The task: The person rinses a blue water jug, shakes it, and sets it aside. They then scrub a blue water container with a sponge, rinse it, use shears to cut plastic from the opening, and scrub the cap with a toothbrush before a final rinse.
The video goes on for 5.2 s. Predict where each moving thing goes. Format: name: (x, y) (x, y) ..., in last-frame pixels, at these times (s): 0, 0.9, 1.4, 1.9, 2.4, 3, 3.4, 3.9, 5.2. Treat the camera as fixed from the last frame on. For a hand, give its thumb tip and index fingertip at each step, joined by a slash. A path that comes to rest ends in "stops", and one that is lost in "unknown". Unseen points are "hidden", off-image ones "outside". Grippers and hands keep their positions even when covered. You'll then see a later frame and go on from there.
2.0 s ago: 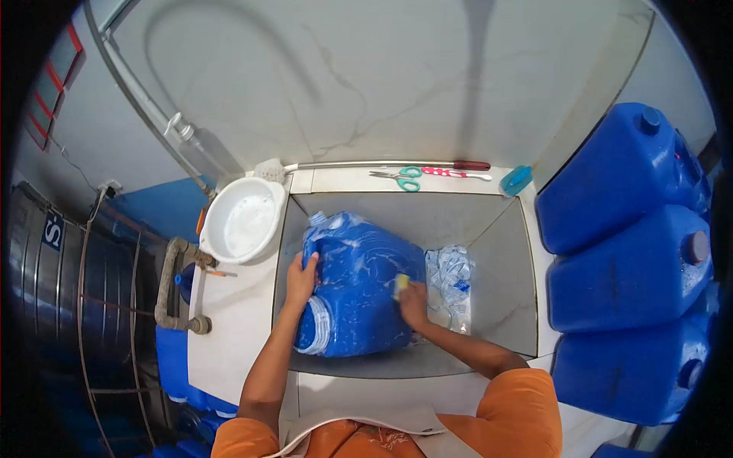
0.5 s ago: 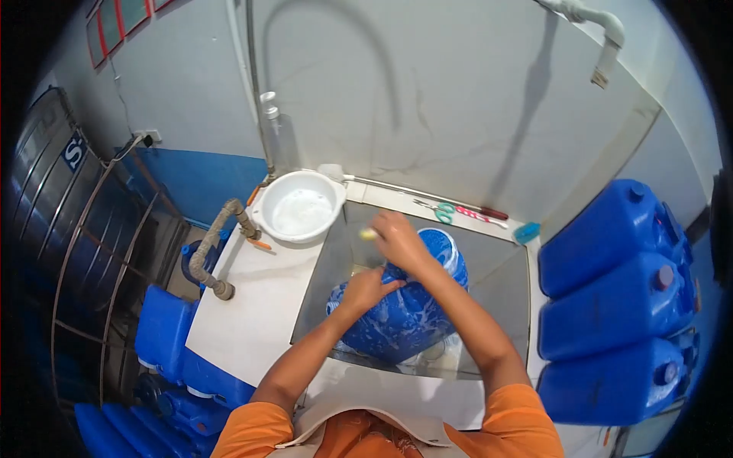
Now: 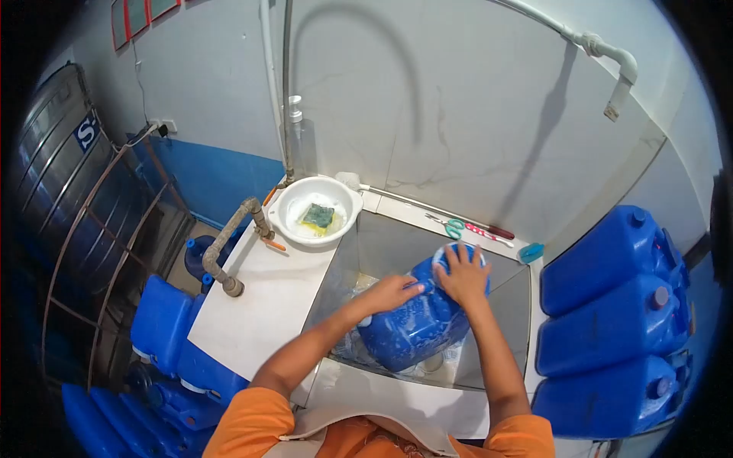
blue water jug: (419, 317) (422, 315) (419, 319) (407, 304) (418, 297) (434, 296) (417, 302) (401, 304) (430, 298)
large blue lid: (460, 259) (479, 291) (463, 291) (404, 244) (452, 248) (473, 266) (452, 252) (384, 242) (470, 256)
small blue cap: (364, 319) (368, 300) (359, 319) (352, 335) (355, 263) (392, 239) (356, 273) (337, 328) hidden
large plastic seal band: (441, 258) (461, 279) (454, 312) (404, 262) (450, 267) (467, 276) (448, 269) (391, 257) (464, 274)
small plastic seal band: hidden (368, 302) (359, 320) (352, 336) (355, 266) (392, 242) (367, 282) (337, 329) hidden
left hand: (422, 287)/(416, 283) (280, 173)/(272, 177) (409, 309)/(404, 294) (385, 293)/(376, 285) (412, 263)/(401, 248) (437, 257)/(441, 245) (415, 266)/(410, 254) (371, 276)/(360, 273) (439, 270)/(436, 259)
right hand: (439, 264)/(450, 246) (459, 284)/(481, 267) (438, 221)/(443, 225) (435, 217)/(432, 218) (432, 214)/(426, 219) (428, 211)/(424, 215) (430, 208)/(428, 214) (434, 226)/(429, 228) (435, 210)/(432, 216)

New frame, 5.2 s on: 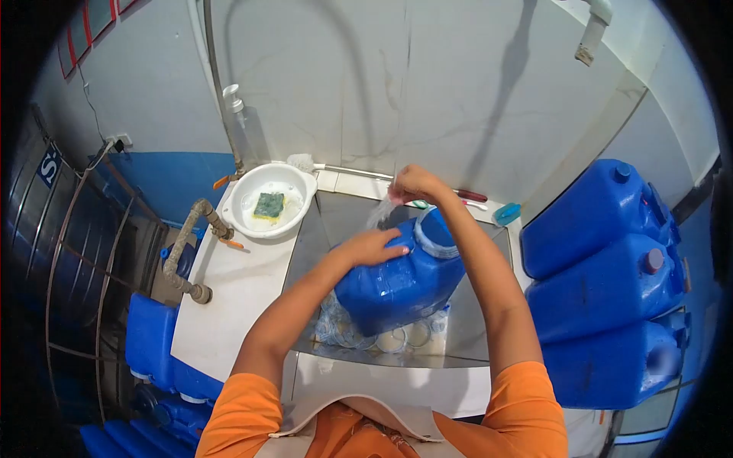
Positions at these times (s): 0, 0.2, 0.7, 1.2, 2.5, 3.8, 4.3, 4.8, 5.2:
blue water jug: (399, 278) (385, 289) (377, 297) (365, 307) (360, 317) (360, 328) (368, 327) (368, 327) (381, 334)
green-handled scissors: (419, 204) (415, 195) (426, 203) (414, 303) (382, 337) (363, 305) (445, 315) (508, 225) (367, 269)
large blue lid: (438, 228) (420, 247) (409, 271) (403, 292) (386, 323) (386, 344) (387, 338) (387, 338) (408, 342)
small blue cap: hidden hidden hidden (300, 316) (289, 321) (289, 327) (292, 327) (292, 327) (335, 333)
large plastic seal band: (433, 247) (418, 274) (408, 300) (393, 318) (369, 346) (379, 364) (388, 367) (476, 254) (436, 275)
small plastic seal band: hidden hidden hidden (300, 316) (289, 321) (289, 327) (292, 327) (292, 327) (335, 334)
left hand: (404, 248)/(400, 235) (379, 277)/(372, 265) (368, 299)/(363, 287) (363, 312)/(355, 299) (343, 329)/(335, 318) (371, 317)/(374, 310) (345, 312)/(342, 312) (401, 307)/(400, 300) (350, 335)/(351, 324)
right hand: (392, 182)/(390, 189) (421, 189)/(418, 189) (425, 206)/(428, 208) (415, 294)/(415, 324) (375, 331)/(379, 355) (384, 311)/(389, 296) (444, 325)/(457, 318) (511, 232)/(520, 221) (369, 282)/(383, 267)

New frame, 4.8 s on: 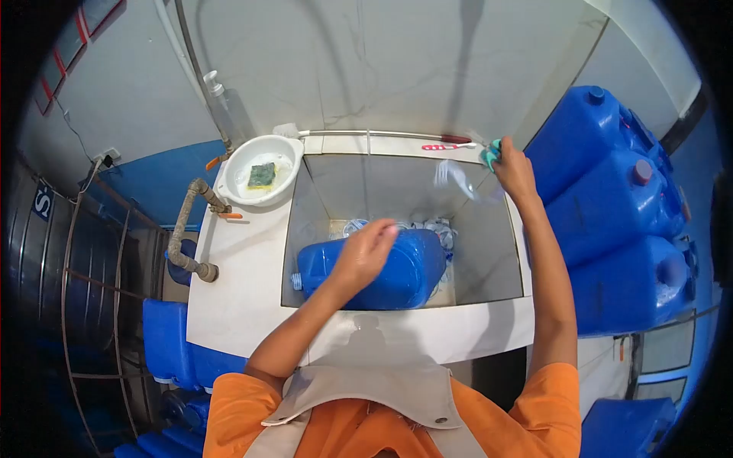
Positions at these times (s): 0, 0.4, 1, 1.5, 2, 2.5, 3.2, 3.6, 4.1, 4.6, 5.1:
blue water jug: (373, 270) (385, 273) (451, 268) (459, 269) (460, 269) (467, 261) stops
green-handled scissors: (490, 152) (358, 205) (424, 214) (433, 214) (455, 214) (402, 244) (377, 238) (382, 236) (376, 239) (398, 203) (408, 191)
large blue lid: (393, 275) (414, 283) (505, 267) (512, 268) (522, 266) (528, 261) stops
small blue cap: (297, 282) (339, 279) (406, 272) (413, 273) (402, 248) (373, 211) (359, 205) (361, 207) (360, 209) (376, 211) (393, 216)
large plastic seal band: (464, 183) (426, 203) hidden hidden hidden hidden hidden hidden hidden hidden hidden
small plastic seal band: (297, 282) (339, 279) (409, 272) (416, 273) (403, 245) (372, 206) (359, 202) (360, 203) (359, 205) (374, 206) (394, 215)
left hand: (396, 234)/(395, 230) (355, 281)/(354, 271) (410, 280)/(405, 266) (385, 295)/(391, 279) (414, 255)/(396, 243) (374, 210)/(370, 207) (360, 200)/(358, 204) (360, 203)/(357, 206) (358, 203)/(357, 207) (372, 209)/(370, 208) (394, 227)/(388, 219)
right hand: (494, 158)/(501, 146) (363, 218)/(375, 203) (421, 223)/(433, 220) (431, 222)/(442, 220) (450, 220)/(461, 219) (411, 236)/(393, 265) (386, 229)/(372, 258) (390, 229)/(379, 256) (377, 230)/(371, 257) (386, 216)/(401, 199) (404, 202)/(411, 190)

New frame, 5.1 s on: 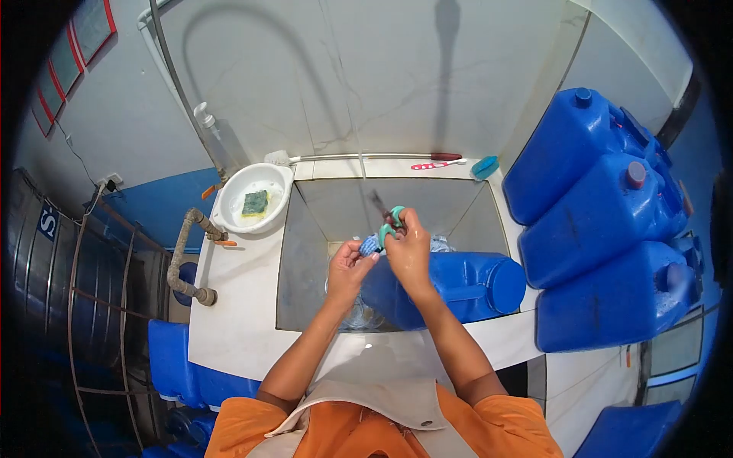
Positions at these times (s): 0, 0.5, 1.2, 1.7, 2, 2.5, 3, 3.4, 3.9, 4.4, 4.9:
blue water jug: (447, 289) (447, 289) (447, 289) (447, 289) (447, 289) (447, 289) (447, 289) (437, 294) (344, 303) (358, 295) (357, 294)
green-handled scissors: (387, 218) (376, 231) (397, 211) (387, 205) (397, 197) (406, 190) (455, 206) (499, 249) (404, 255) (442, 245) (457, 256)
large blue lid: (507, 285) (507, 285) (507, 285) (507, 285) (507, 285) (507, 285) (507, 285) (493, 299) (375, 322) (390, 302) (386, 298)
small blue cap: (369, 245) (360, 249) (369, 233) (367, 235) (362, 233) (366, 236) (290, 251) (253, 277) stops
small plastic seal band: (370, 244) (363, 243) (366, 232) (370, 227) (369, 226) (383, 213) hidden hidden hidden hidden hidden
left hand: (374, 253)/(369, 246) (373, 245)/(368, 235) (377, 241)/(372, 233) (370, 243)/(361, 238) (373, 234)/(364, 226) (378, 239)/(370, 236) (292, 243)/(287, 241) (248, 270)/(242, 272) (390, 330)/(402, 285) (388, 314)/(360, 293) (361, 291)/(341, 284)
right hand: (383, 228)/(390, 216) (384, 236)/(387, 225) (384, 220)/(388, 211) (378, 213)/(382, 207) (385, 203)/(391, 197) (396, 195)/(399, 192) (445, 206)/(455, 208) (492, 249)/(499, 250) (396, 259)/(411, 257) (438, 239)/(433, 244) (443, 258)/(439, 250)

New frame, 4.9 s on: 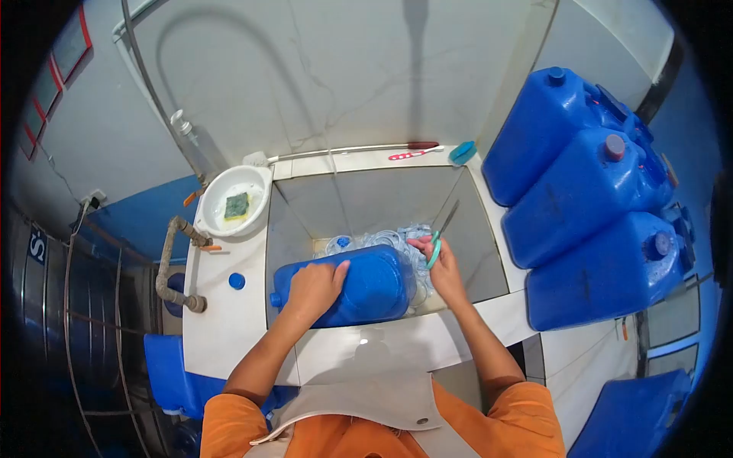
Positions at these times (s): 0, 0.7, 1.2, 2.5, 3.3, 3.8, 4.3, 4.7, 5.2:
blue water jug: (344, 287) (344, 292) (344, 292) (344, 292) (344, 292) (344, 292) (358, 250) (344, 251) (338, 267)
green-handled scissors: (439, 240) (379, 182) (356, 161) stops
large blue lid: (370, 286) (275, 233) (328, 215) (328, 181) (260, 252) (228, 282) stops
left hand: (346, 283)/(326, 278) (261, 223)/(261, 225) (332, 198)/(334, 205) (326, 211)/(330, 204) (232, 240)/(239, 238) (257, 274)/(236, 259) (326, 245)/(316, 239) (313, 248)/(304, 251) (319, 276)/(308, 269)
right hand: (425, 243)/(420, 236) (373, 181)/(382, 172) (332, 175)/(330, 182) (321, 143)/(320, 153) (322, 145)/(321, 152) (332, 160)/(331, 166) (325, 147)/(327, 155) (326, 146)/(324, 158) (235, 208)/(234, 200)

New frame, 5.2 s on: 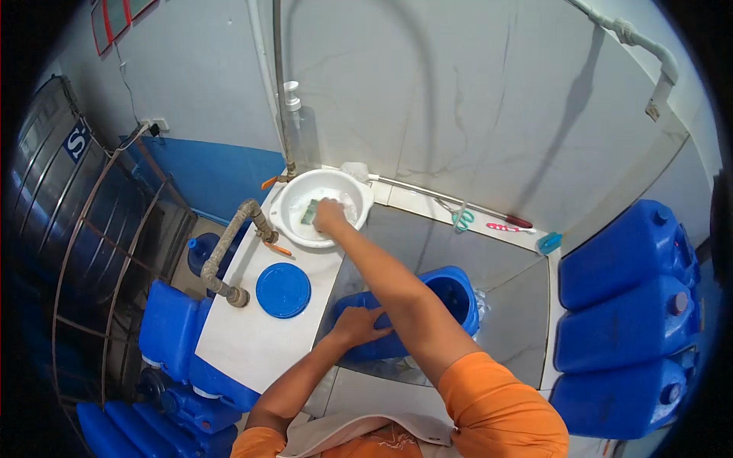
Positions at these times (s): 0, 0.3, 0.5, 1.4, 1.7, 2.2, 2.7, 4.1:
blue water jug: (401, 315) (427, 319) (449, 320) (432, 312) (417, 307) (399, 304) (397, 308) (447, 304)
yellow-green sponge: (310, 212) (423, 224) (498, 280) (514, 284) (425, 291) (400, 331) (403, 317) (516, 274)
left hand: (392, 328)/(379, 313) (427, 329)/(415, 317) (472, 331)/(458, 319) (438, 321)/(420, 311) (401, 302)/(383, 305) (367, 286)/(358, 308) (354, 284)/(358, 309) (480, 292)/(467, 276)
right hand: (318, 215)/(320, 205) (436, 234)/(429, 214) (507, 288)/(507, 274) (514, 282)/(509, 280) (424, 304)/(426, 291) (402, 343)/(401, 331) (404, 327)/(404, 315) (514, 275)/(508, 274)

